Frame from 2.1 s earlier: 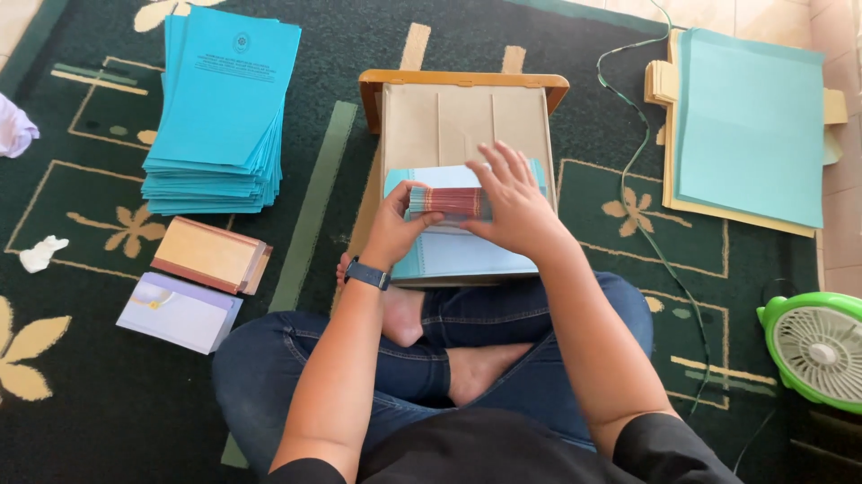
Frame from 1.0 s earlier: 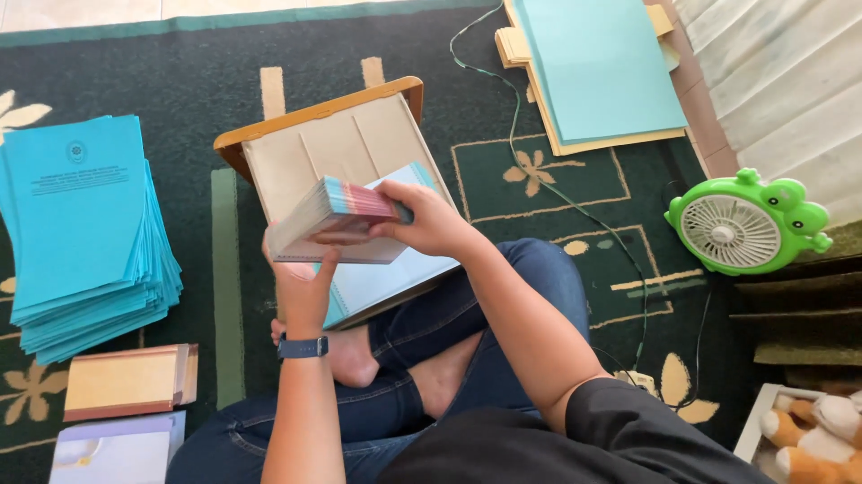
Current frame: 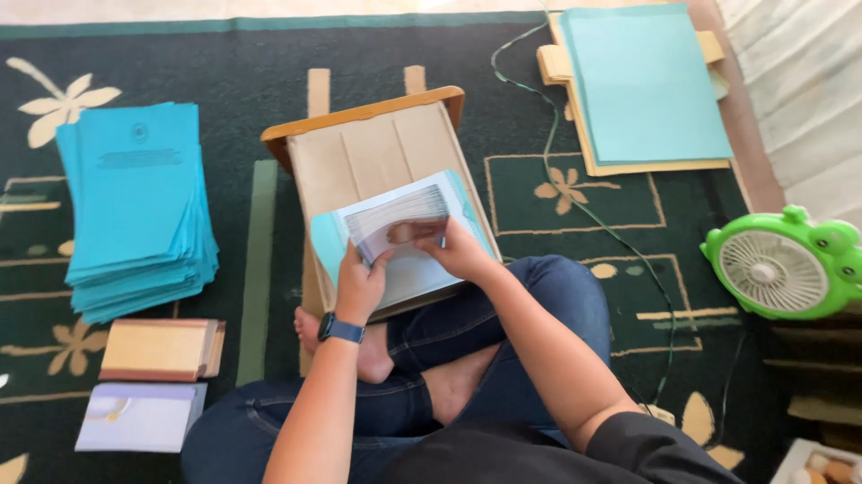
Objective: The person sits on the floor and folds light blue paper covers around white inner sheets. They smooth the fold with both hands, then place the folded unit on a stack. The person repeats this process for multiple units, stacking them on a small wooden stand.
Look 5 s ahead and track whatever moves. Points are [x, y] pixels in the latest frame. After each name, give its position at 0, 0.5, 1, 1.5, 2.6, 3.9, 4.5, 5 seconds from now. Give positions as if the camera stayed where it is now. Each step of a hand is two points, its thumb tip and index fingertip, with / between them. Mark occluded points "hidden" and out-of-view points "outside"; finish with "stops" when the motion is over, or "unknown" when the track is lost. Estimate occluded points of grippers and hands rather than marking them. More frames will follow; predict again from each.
stack of folded invitation cards: [397, 225] [354, 217] [399, 240] [398, 230] [369, 155] [359, 151] stops
light blue and white invitation card: [404, 272] [404, 272] [404, 272] [404, 272] [404, 272] [398, 252] [375, 251] [372, 257]
left hand: [395, 253]/[369, 234] [369, 247]/[355, 226] [362, 267]/[348, 243] [354, 261]/[341, 236] [406, 246]/[386, 220] [404, 237]/[412, 233] [370, 230]/[346, 208] [381, 249]/[370, 218]
right hand: [415, 248]/[426, 222] [413, 252]/[434, 215] [452, 249]/[462, 213] [447, 241]/[449, 218] [405, 155]/[424, 149] [401, 291]/[394, 252] [410, 274]/[401, 245] [400, 238]/[382, 212]

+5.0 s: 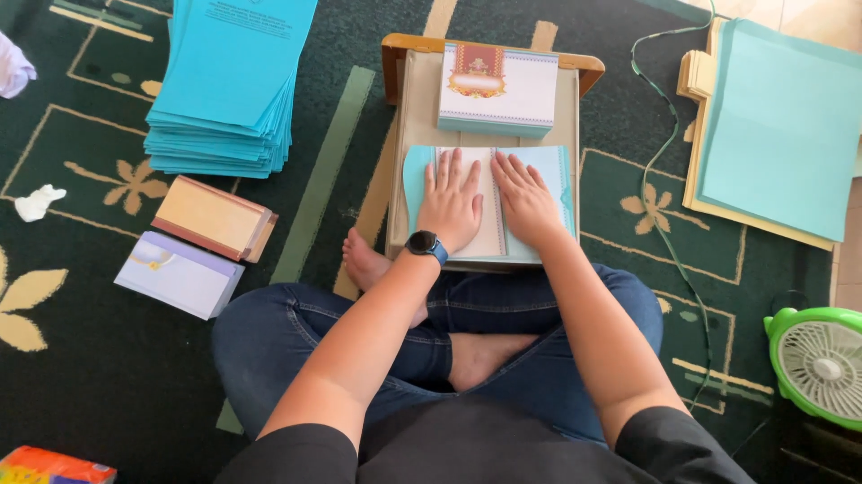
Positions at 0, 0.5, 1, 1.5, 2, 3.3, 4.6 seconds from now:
light blue and white invitation card: [465, 202] [467, 202] [464, 200] [450, 198] [436, 211] [481, 189] [464, 209]
left hand: [479, 196]/[478, 163] [473, 192]/[471, 160] [474, 189]/[468, 157] [461, 241]/[496, 205] [469, 229]/[493, 191] [439, 171]/[443, 171] [471, 211]/[474, 178]
right hand: [501, 192]/[492, 161] [510, 242]/[495, 209] [503, 213]/[502, 175] [567, 200]/[576, 173] [547, 210]/[566, 172] [512, 206]/[531, 178] [495, 230]/[484, 197]

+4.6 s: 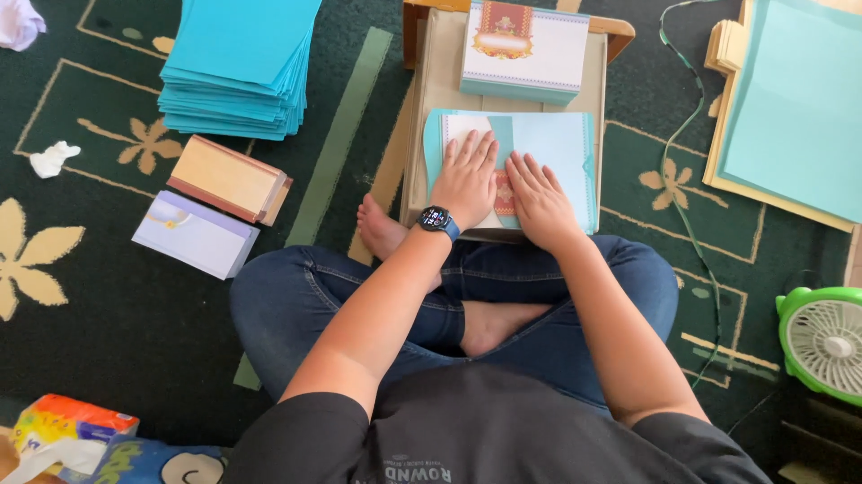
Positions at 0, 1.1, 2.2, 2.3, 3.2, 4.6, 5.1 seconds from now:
light blue and white invitation card: [482, 175] [481, 172] [498, 167] [497, 167] [487, 169] [538, 164] [534, 45]
left hand: [492, 175]/[497, 141] [484, 175]/[490, 141] [496, 173]/[518, 177] [495, 172]/[514, 172] [484, 161]/[471, 123] [481, 161]/[484, 157] [497, 99]/[486, 46]
right hand: [516, 196]/[507, 161] [512, 162]/[506, 125] [561, 179]/[550, 164] [557, 183]/[541, 171] [510, 175]/[509, 142] [562, 185]/[577, 171] [568, 77]/[603, 47]

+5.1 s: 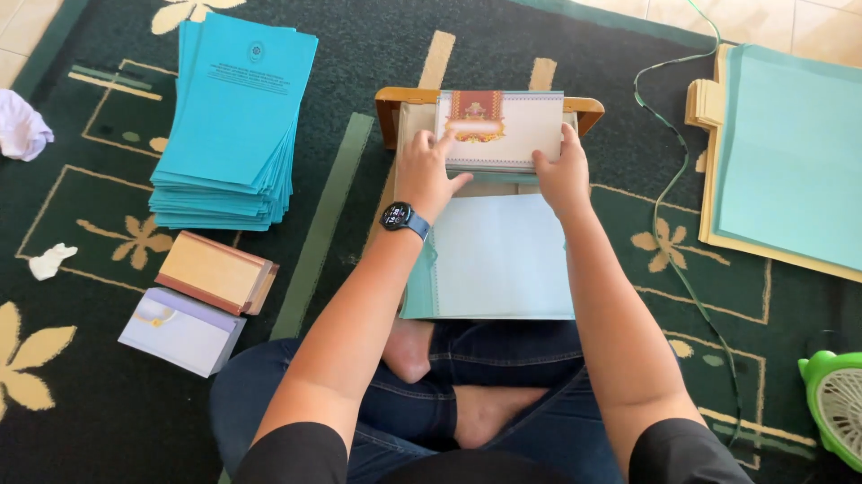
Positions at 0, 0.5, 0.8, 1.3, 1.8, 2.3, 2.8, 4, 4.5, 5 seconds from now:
light blue and white invitation card: [490, 258] [490, 258] [489, 246] [490, 233] [488, 241] [470, 234] [466, 241] [458, 234] [449, 237] [488, 227]
left hand: [470, 179]/[454, 134] [467, 175]/[449, 138] [492, 258]/[488, 235] [499, 261]/[495, 238] [506, 240]/[502, 230] [458, 231]/[442, 192] [468, 244]/[466, 209] [482, 238]/[492, 219] [469, 267]/[498, 237] [449, 219]/[440, 205]
right hand: [536, 154]/[566, 125] [525, 180]/[559, 141] [549, 263]/[576, 240] [576, 250]/[568, 237] [538, 266]/[506, 260] [491, 294]/[488, 259] [478, 242]/[484, 207] [520, 241]/[529, 214] [571, 247]/[551, 229] [507, 263]/[513, 254]

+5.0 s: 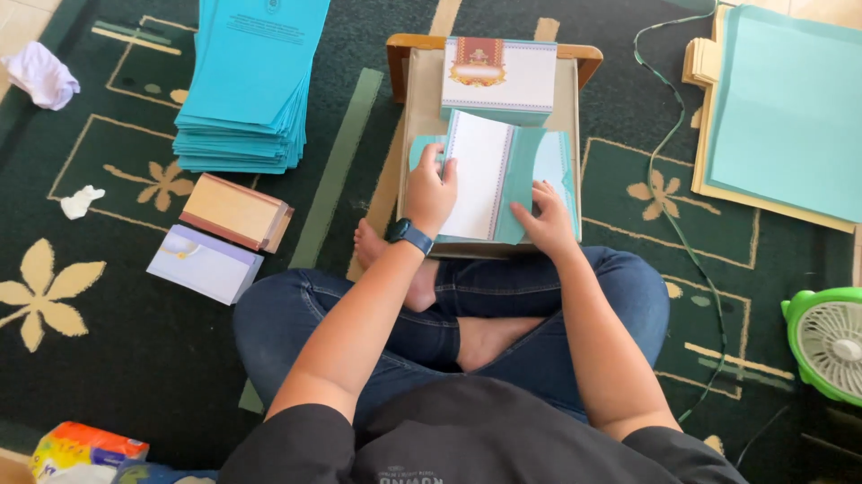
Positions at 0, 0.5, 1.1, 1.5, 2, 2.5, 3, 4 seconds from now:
light blue and white invitation card: [490, 180] [467, 192] [461, 195] [464, 190] [466, 188] [462, 188] [474, 185] [460, 194]
left hand: [453, 162]/[445, 150] [482, 187]/[479, 151] [474, 194]/[469, 160] [469, 192]/[470, 158] [465, 182]/[469, 168] [464, 178]/[470, 180] [471, 184]/[492, 185] [469, 186]/[468, 153]
right hand: [509, 208]/[514, 201] [508, 225]/[494, 197] [489, 216]/[484, 183] [489, 171]/[476, 141] [503, 222]/[489, 191] [506, 218]/[493, 185] [536, 215]/[524, 188] [482, 185]/[477, 154]

